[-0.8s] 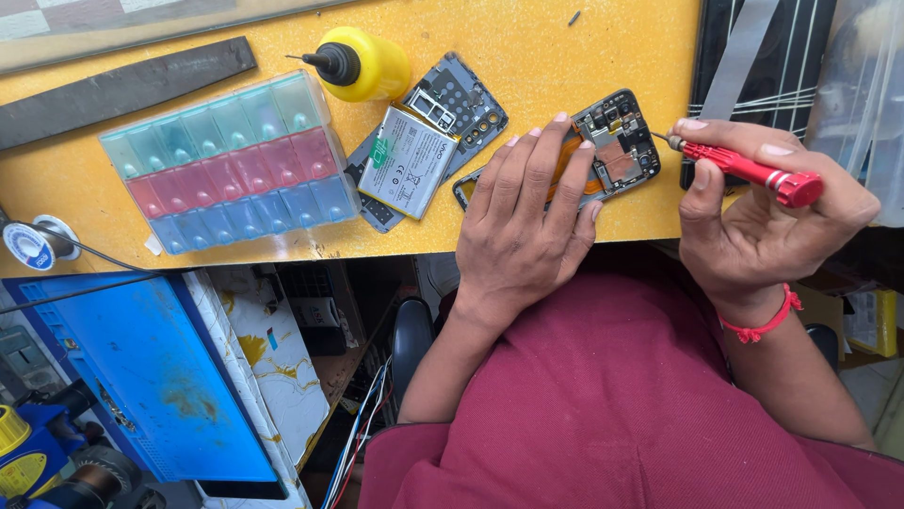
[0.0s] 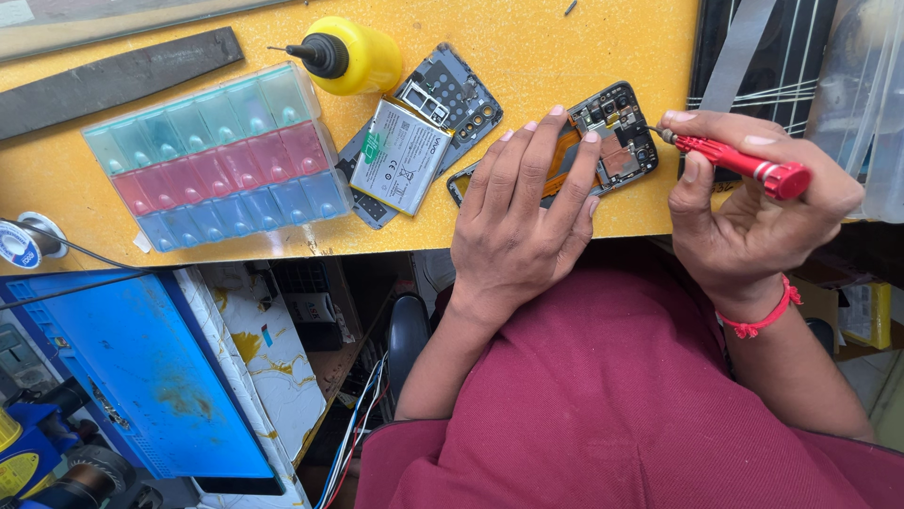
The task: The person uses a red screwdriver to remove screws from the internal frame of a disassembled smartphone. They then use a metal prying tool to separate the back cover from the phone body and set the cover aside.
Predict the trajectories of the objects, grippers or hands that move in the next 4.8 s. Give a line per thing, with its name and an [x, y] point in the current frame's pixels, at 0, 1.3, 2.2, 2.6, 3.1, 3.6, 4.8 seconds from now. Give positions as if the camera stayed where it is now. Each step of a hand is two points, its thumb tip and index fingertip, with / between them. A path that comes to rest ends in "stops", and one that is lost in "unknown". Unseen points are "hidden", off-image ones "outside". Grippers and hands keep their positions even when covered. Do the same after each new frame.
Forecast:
red screwdriver: [729, 158] [750, 137] [737, 132] [705, 219] [659, 242] [637, 239] [763, 170]
opened smartphone body: [569, 153] [555, 145] [558, 145] [560, 147] [559, 149] [560, 148] [556, 194]
left hand: [591, 192]/[594, 131] [584, 183]/[585, 127] [590, 182]/[579, 125] [594, 185]/[585, 129] [583, 190]/[601, 133] [579, 194]/[598, 139] [592, 201]/[513, 133]
right hand: [685, 150]/[764, 146] [740, 125]/[736, 113] [725, 117]/[714, 110] [672, 209]/[801, 216] [635, 231]/[699, 252] [622, 229]/[647, 257] [709, 180]/[727, 180]

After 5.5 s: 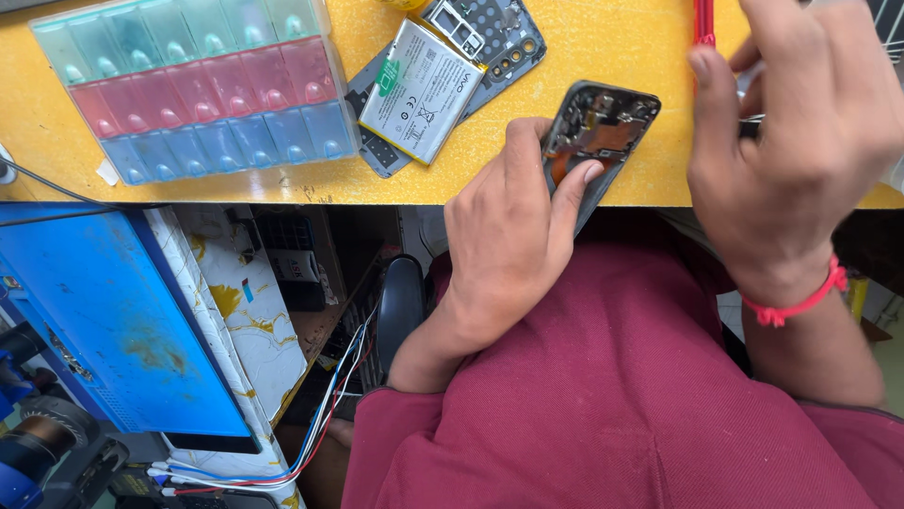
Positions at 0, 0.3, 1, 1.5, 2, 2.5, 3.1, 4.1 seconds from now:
red screwdriver: [703, 23] [700, 67] stops
opened smartphone body: [586, 163] [613, 212] [645, 281] [649, 281] [646, 264] [647, 258] [656, 265] [656, 257]
left hand: [596, 166]/[549, 130] [597, 204]/[586, 168] [624, 274]/[594, 146] [640, 269]/[619, 154] [634, 256]/[630, 166] [638, 253]/[633, 169] [636, 261]/[623, 200] [645, 252]/[623, 185]
right hand: [712, 76]/[742, 28] [685, 175]/[690, 155] [740, 238]/[729, 230] [739, 228]/[732, 236] [725, 220]/[720, 211] [713, 213]/[717, 202] [730, 234]/[709, 215] [733, 220]/[800, 177]

